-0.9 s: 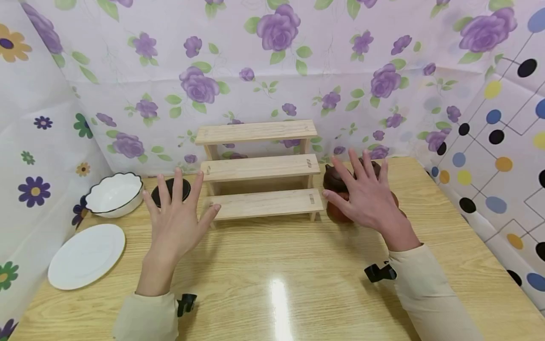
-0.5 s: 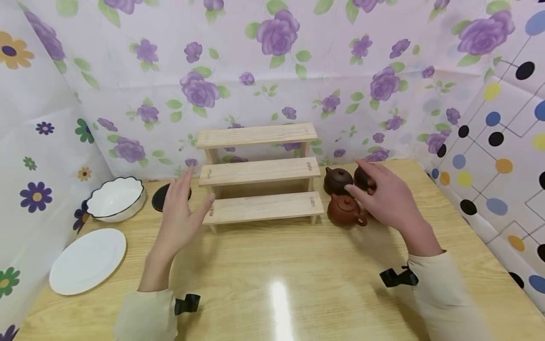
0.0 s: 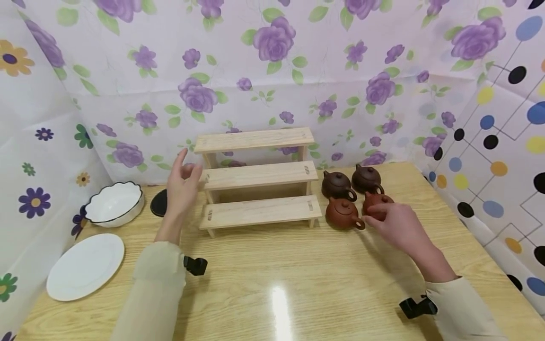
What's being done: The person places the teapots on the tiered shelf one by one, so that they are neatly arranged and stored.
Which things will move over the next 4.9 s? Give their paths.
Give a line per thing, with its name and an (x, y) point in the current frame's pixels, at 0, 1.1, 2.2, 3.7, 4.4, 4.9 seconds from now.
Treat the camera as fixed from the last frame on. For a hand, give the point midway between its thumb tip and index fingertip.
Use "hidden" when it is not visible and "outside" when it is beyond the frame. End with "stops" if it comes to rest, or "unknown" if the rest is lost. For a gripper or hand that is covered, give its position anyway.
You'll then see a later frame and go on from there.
reddish-brown clay teapot: (341, 214) (341, 214) (342, 191) (278, 154) (255, 140) (243, 141)
right hand: (358, 216) (352, 223) (359, 194) (296, 151) (273, 138) (263, 138)

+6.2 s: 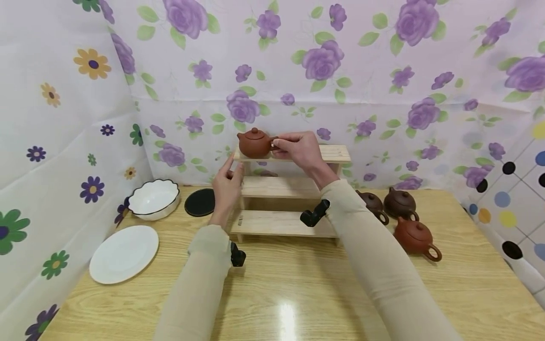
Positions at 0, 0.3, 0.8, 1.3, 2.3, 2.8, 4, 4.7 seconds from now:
right hand: (271, 141) (267, 140) (265, 140) (267, 140) (306, 133) (366, 150) (441, 220) (439, 239)

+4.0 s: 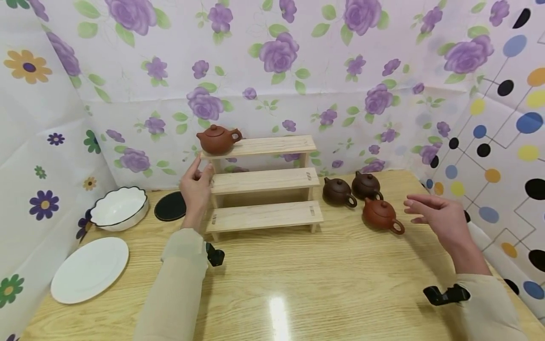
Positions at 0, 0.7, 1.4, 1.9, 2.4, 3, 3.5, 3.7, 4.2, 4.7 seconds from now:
reddish-brown clay teapot: (379, 214) (379, 214) (379, 214) (379, 214) (379, 214) (379, 214) (382, 213) (382, 212) (381, 206) (376, 200)
right hand: (399, 198) (399, 216) (394, 223) (389, 224) (391, 225) (393, 224) (395, 223) (395, 222) (396, 214) (393, 205)

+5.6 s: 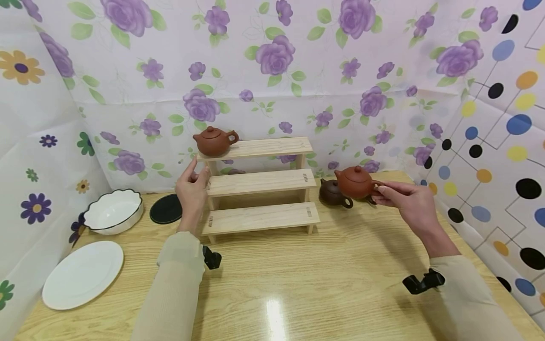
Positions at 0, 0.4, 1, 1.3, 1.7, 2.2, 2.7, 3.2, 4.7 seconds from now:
reddish-brown clay teapot: (355, 183) (347, 175) (331, 165) (323, 161) (313, 153) (298, 144) (285, 137) (276, 135) (276, 134)
right hand: (372, 186) (364, 177) (349, 165) (342, 161) (330, 152) (315, 143) (302, 135) (293, 132) (294, 131)

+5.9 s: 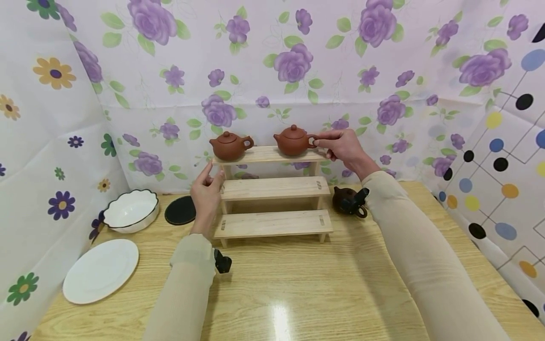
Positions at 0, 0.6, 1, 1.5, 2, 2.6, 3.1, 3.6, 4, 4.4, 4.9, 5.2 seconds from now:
left hand: (216, 164) (216, 164) (215, 164) (208, 180) (218, 192) stops
right hand: (310, 140) (328, 139) (353, 147) (373, 168) (368, 194) (362, 204) (359, 204) stops

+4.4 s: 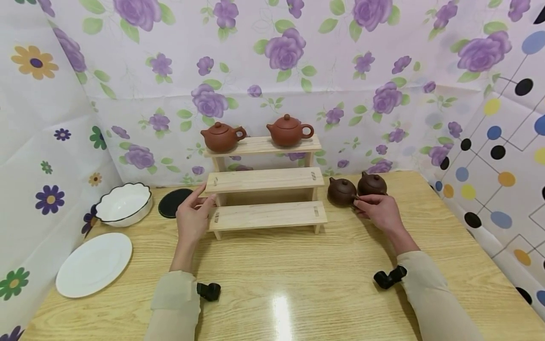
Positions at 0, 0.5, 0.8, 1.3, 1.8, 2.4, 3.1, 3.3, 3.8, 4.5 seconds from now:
dark brown clay teapot: (342, 192) (342, 192) (342, 192) (342, 191) (344, 186) (347, 181) (347, 175) (346, 175) (332, 167) (295, 161)
right hand: (350, 199) (351, 199) (352, 198) (352, 196) (356, 192) (361, 185) (362, 179) (361, 178) (348, 169) (315, 162)

